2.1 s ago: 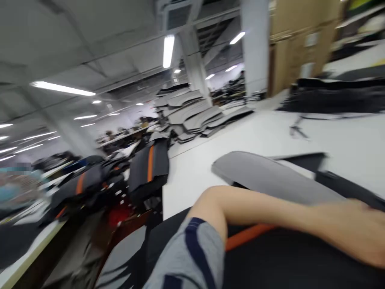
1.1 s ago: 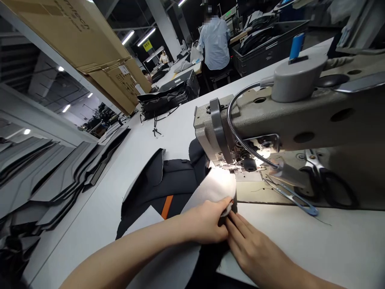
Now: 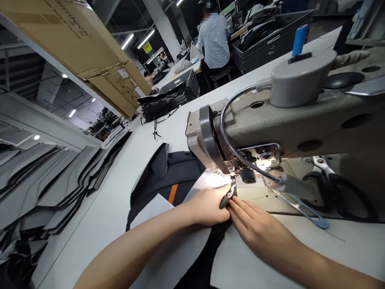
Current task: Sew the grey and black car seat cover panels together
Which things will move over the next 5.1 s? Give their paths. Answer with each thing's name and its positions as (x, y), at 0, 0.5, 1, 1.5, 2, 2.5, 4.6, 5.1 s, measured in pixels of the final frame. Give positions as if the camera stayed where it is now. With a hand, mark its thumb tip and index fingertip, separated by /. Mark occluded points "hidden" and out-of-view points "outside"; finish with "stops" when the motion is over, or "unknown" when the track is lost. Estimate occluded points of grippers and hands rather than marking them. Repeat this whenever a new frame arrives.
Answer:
grey and black seat cover panels with orange stripe: (177, 207) (176, 207) (176, 210) (177, 209) (177, 220) (175, 219) (176, 219) (184, 224)
left hand: (225, 211)/(230, 202) (229, 202)/(231, 199) (230, 207)/(230, 195) (230, 207)/(230, 193) (223, 204)/(236, 190) (228, 205)/(233, 191) (181, 181)/(176, 183) unknown

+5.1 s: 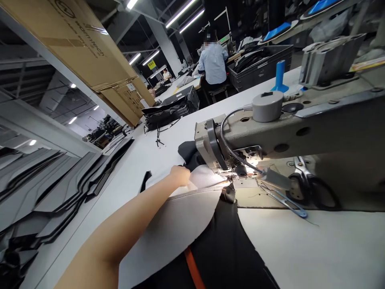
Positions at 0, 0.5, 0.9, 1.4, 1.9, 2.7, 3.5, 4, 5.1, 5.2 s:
grey and black seat cover panels with orange stripe: (188, 219) (196, 222) (192, 223) (191, 232) (192, 236) (194, 235) (197, 229) (196, 230) (205, 227) (205, 227)

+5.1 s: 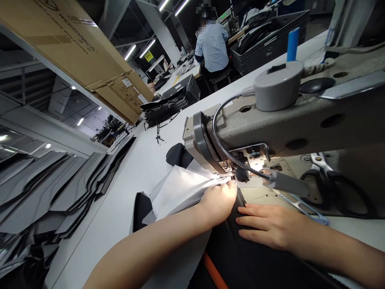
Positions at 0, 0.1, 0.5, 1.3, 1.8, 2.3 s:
grey and black seat cover panels with orange stripe: (205, 234) (204, 234) (203, 231) (208, 238) (207, 234) (197, 224)
left hand: (224, 197)/(230, 183) (224, 195)/(229, 183) (228, 193)/(231, 183) (225, 218)/(231, 186) (228, 203)/(233, 182) (209, 205)/(230, 187)
right hand: (257, 230)/(241, 233) (256, 230)/(240, 233) (260, 219)/(239, 223) (261, 212)/(238, 214) (265, 201)/(239, 199) (240, 227)/(222, 226)

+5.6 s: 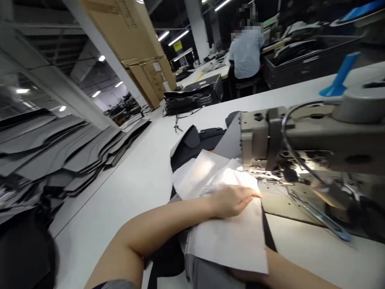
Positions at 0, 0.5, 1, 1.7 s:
left hand: (249, 200)/(262, 199) (245, 196)/(248, 197) (252, 206)/(254, 186) (254, 207)/(253, 184)

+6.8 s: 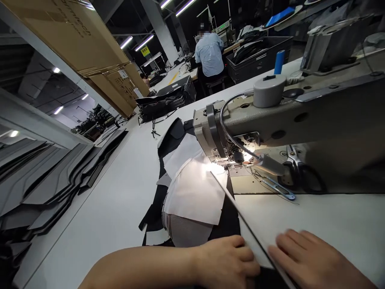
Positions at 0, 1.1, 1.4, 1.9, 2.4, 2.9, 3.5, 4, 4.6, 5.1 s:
grey and black seat cover panels with orange stripe: (192, 201) (196, 193) (196, 192) (197, 197) (197, 202) (194, 205) (193, 207) (196, 204) (197, 203) (200, 197)
left hand: outside/(244, 282) (233, 271)/(206, 260) (226, 271)/(206, 255) (221, 202)/(221, 189) (217, 188)/(219, 171) (208, 197)/(219, 172) (210, 199)/(218, 174) (218, 191)/(227, 177) (222, 186)/(226, 172) (222, 186)/(229, 174)

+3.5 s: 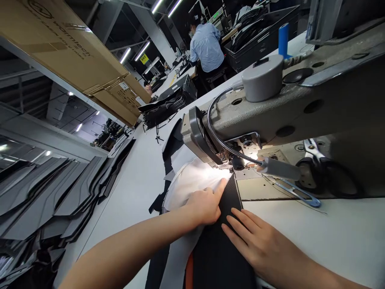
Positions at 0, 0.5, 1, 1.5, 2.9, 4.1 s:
grey and black seat cover panels with orange stripe: (197, 218) (199, 215) (201, 213) (204, 206) (202, 199) (201, 200)
left hand: (215, 207)/(223, 178) (223, 200)/(233, 181) (227, 192)/(232, 175) (226, 193)/(235, 178) (203, 158)/(203, 155) (211, 180)/(214, 177)
right hand: (243, 239)/(224, 224) (244, 236)/(228, 220) (234, 233)/(227, 222) (237, 243)/(225, 220) (241, 212)/(223, 199) (237, 220)/(230, 218)

